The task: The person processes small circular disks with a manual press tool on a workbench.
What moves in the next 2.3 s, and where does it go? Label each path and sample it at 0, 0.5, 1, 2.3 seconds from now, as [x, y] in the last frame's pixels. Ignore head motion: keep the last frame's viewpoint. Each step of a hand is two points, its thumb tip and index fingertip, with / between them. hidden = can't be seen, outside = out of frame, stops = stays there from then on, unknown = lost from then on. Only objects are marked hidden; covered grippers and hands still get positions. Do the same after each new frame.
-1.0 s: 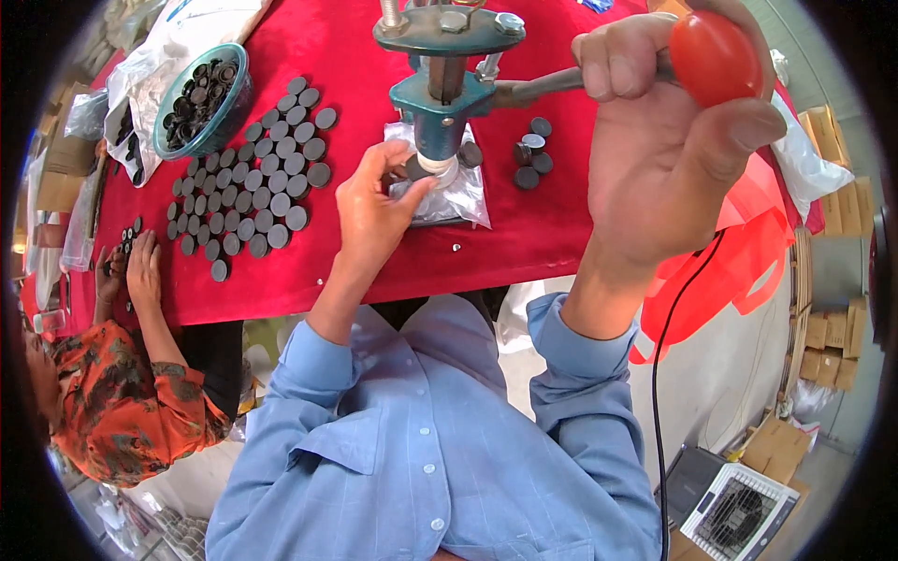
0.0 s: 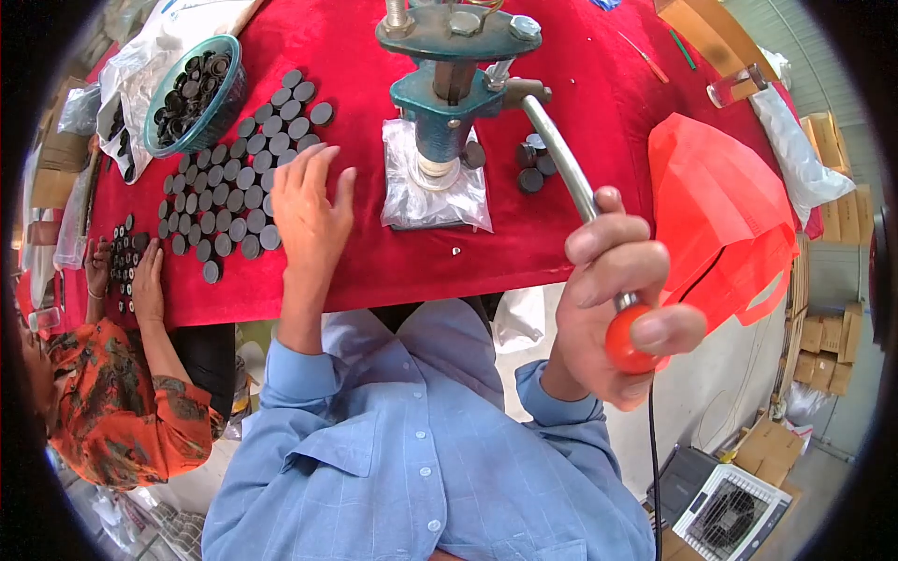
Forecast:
metal press lever with red knob: [589, 210] [608, 218] [653, 143] [589, 226]
small dark disk: [343, 178] [357, 182] [429, 175] hidden
left hand: [347, 172]/[336, 150] [363, 194]/[346, 160] [447, 179]/[417, 126] [317, 188]/[308, 164]
right hand: [662, 401]/[644, 324] [673, 407]/[674, 301] [809, 305]/[754, 99] [629, 399]/[632, 325]

